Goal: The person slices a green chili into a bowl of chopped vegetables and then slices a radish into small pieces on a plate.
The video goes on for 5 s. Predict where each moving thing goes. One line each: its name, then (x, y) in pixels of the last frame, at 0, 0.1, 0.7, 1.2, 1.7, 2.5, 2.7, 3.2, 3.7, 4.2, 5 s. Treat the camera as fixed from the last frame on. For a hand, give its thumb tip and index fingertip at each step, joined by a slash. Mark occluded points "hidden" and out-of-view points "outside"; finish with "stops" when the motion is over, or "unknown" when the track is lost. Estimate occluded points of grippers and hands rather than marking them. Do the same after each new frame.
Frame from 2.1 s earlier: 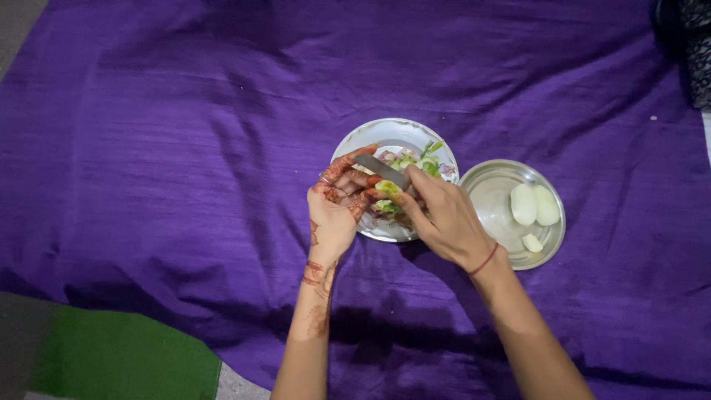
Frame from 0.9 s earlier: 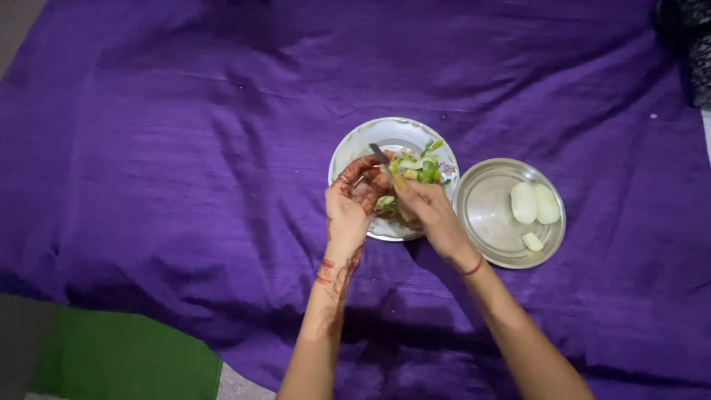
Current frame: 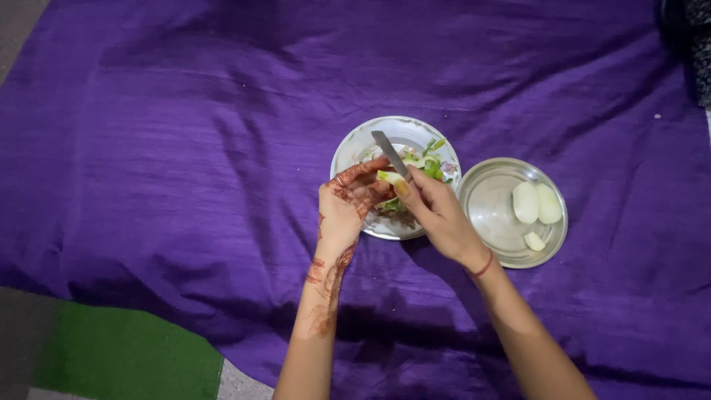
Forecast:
kitchen knife: (402, 169) (403, 174) (401, 177) (393, 185) (402, 162) (476, 164) (500, 173) (536, 190) (456, 152) (354, 135) (337, 134)
steel bowl of vegetable scraps: (396, 178) (396, 178) (396, 178) (396, 178) (396, 178) (396, 178) (396, 178) (391, 180) (381, 182) (258, 181) (123, 215)
small pale green vegetable piece: (389, 177) (387, 176) (393, 185) (395, 189) (398, 180) (468, 178) (489, 184) (498, 238) stops
left hand: (380, 185)/(383, 165) (379, 182)/(382, 163) (390, 188)/(390, 175) (389, 194)/(384, 169) (405, 198)/(390, 173) (453, 181)/(460, 169) (477, 183)/(484, 171) (336, 175)/(326, 150) (313, 181)/(306, 164) (202, 205)/(184, 188) (282, 178)/(264, 150)
right hand: (397, 187)/(388, 184) (397, 190)/(397, 185) (397, 188)/(411, 186) (399, 194)/(389, 172) (409, 174)/(408, 205) (463, 185)/(474, 198) (485, 189)/(493, 195) (510, 220)/(542, 222) (440, 182)/(455, 172) (332, 163)/(345, 163) (313, 160)/(330, 161)

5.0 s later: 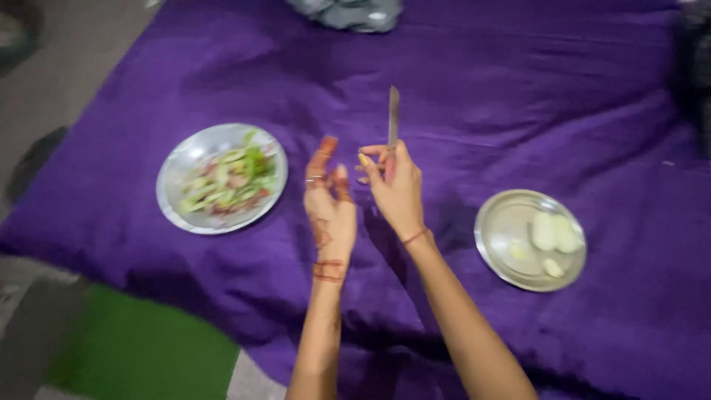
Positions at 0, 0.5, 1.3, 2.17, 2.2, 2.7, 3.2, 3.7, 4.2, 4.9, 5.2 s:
kitchen knife: (392, 136) (478, 148) (420, 146) (429, 159) (429, 158) (436, 154) (457, 132) (420, 149) (411, 159) (403, 171) (404, 200)
small steel plate: (530, 240) (425, 196) (375, 180) (399, 182) stops
peeled pale radish: (543, 231) (543, 231) (543, 231) (402, 172) (402, 173) (406, 213) (387, 160) (383, 177) (396, 185) stops
left hand: (340, 166)/(329, 140) (388, 185)/(392, 158) (338, 195)/(341, 156) (402, 181)/(397, 162) (400, 180)/(396, 162) (427, 230)/(423, 185) (398, 180)/(391, 141) (377, 199)/(383, 153) (380, 204)/(389, 162) (391, 213)/(399, 163) (392, 209)/(396, 179)
right hand: (367, 157)/(382, 160) (455, 160)/(468, 165) (407, 158)/(412, 163) (438, 172)/(433, 170) (437, 172)/(432, 170) (440, 167)/(434, 165) (459, 146)/(443, 153) (427, 157)/(428, 166) (393, 207)/(407, 162) (391, 226)/(397, 168) (389, 222)/(394, 191)

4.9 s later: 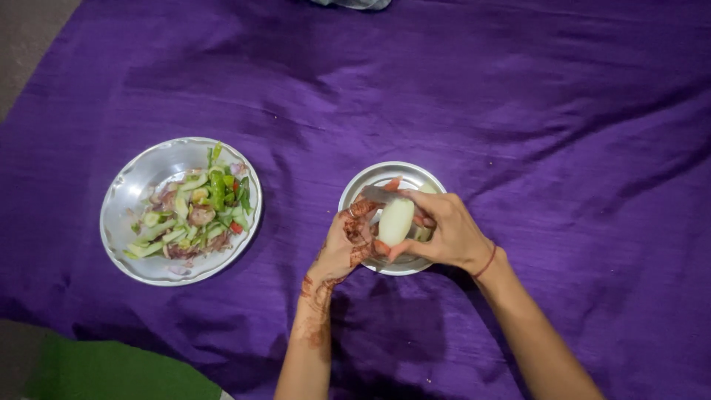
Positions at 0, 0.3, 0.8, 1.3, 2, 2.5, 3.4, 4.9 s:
kitchen knife: (398, 199) (400, 229) (378, 231) (406, 194) (391, 215) (386, 223) (398, 206) (398, 205)
peeled pale radish: (396, 221) (394, 218) (377, 201) (385, 218) (393, 222) (379, 211) (386, 216) (386, 223)
left hand: (388, 252)/(392, 190) (388, 248)/(391, 210) (385, 226)/(374, 207) (377, 239)/(388, 196) (390, 243)/(394, 202) (388, 230)/(377, 197) (378, 227)/(379, 207) (382, 228)/(381, 214)
right hand: (388, 261)/(390, 194) (387, 256)/(389, 218) (382, 230)/(387, 252) (387, 239)/(397, 208) (386, 242)/(390, 232) (397, 219)/(410, 252) (396, 226)/(382, 207) (390, 232)/(386, 230)

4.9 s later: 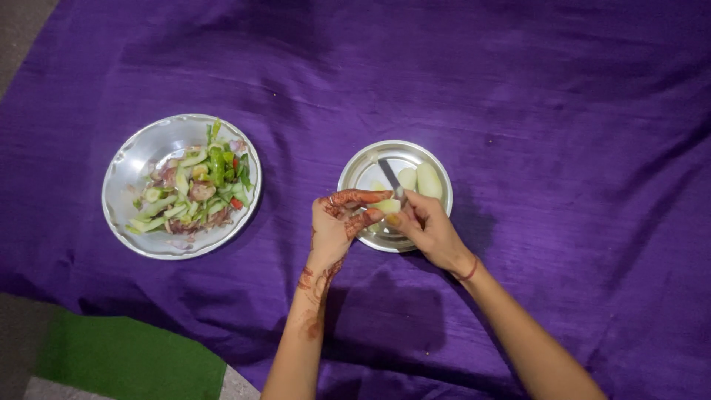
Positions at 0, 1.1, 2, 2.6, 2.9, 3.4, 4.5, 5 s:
kitchen knife: (398, 188) (393, 194) (392, 195) (374, 202) (392, 192) (388, 198) (425, 182) (407, 176)
left hand: (381, 211)/(380, 197) (379, 212)/(378, 198) (376, 215)/(374, 206) (376, 206)/(368, 196) (377, 205)/(371, 184) (378, 203)/(365, 178) (372, 194)/(374, 174) (377, 208)/(372, 187)
right hand: (389, 215)/(385, 214) (386, 219)/(395, 231) (386, 214)/(388, 211) (393, 203)/(389, 226) (391, 211)/(379, 205) (385, 213)/(374, 216) (416, 187)/(447, 208) (410, 179)/(421, 198)

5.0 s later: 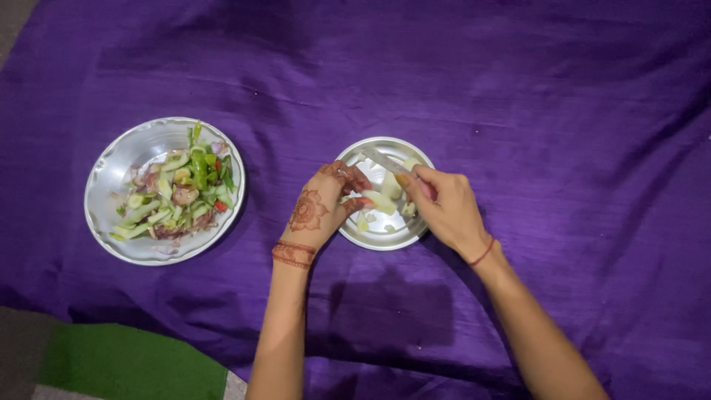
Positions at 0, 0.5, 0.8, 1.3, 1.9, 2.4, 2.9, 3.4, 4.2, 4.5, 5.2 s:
kitchen knife: (400, 172) (409, 162) (409, 168) (411, 166) (403, 178) (409, 176) (396, 181) (385, 195) (393, 200) (395, 201) (388, 174)
peeled pale radish: (380, 202) (383, 203) (385, 198) (374, 189) (384, 187) (389, 191) (391, 191) (399, 189) (389, 195) (388, 196) (380, 188)
left hand: (371, 205)/(366, 184) (380, 208)/(378, 178) (377, 204)/(378, 188) (362, 191)/(362, 178) (370, 191)/(375, 184) (377, 198)/(384, 188) (380, 200)/(384, 191) (386, 204)/(387, 196) (376, 201)/(373, 164) (372, 197)/(364, 161) (362, 193)/(349, 163)
right hand: (403, 175)/(414, 194) (407, 171)/(414, 186) (396, 182)/(415, 189) (389, 195)/(412, 191) (393, 190)/(405, 179) (389, 200)/(408, 186) (390, 200)/(401, 171) (390, 201)/(381, 198) (400, 202)/(395, 226) (405, 202)/(415, 230) (402, 177)/(410, 216)

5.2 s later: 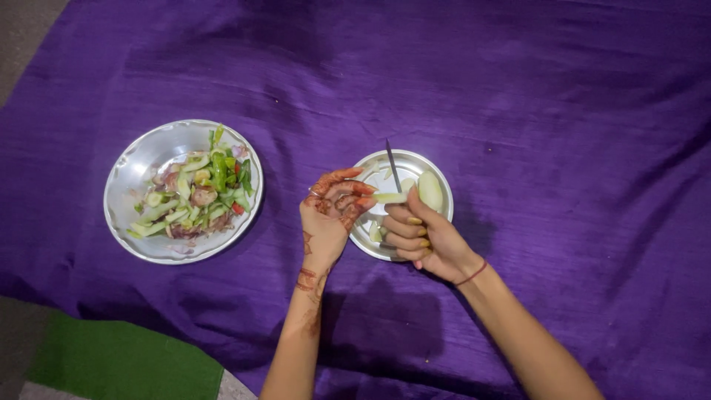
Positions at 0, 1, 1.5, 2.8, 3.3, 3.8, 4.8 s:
kitchen knife: (398, 184) (401, 189) (398, 189) (396, 196) (393, 194) (391, 193) (414, 190)
left hand: (371, 202)/(359, 172) (375, 207)/(356, 170) (375, 208)/(355, 171) (381, 215)/(363, 176) (381, 210)/(362, 176) (379, 208)/(363, 177) (365, 186)/(363, 177)
right hand: (412, 188)/(419, 227) (402, 206)/(397, 229) (397, 212)/(390, 228) (400, 211)/(376, 227) (391, 215)/(366, 216) (388, 218)/(366, 215) (429, 177)/(424, 224)

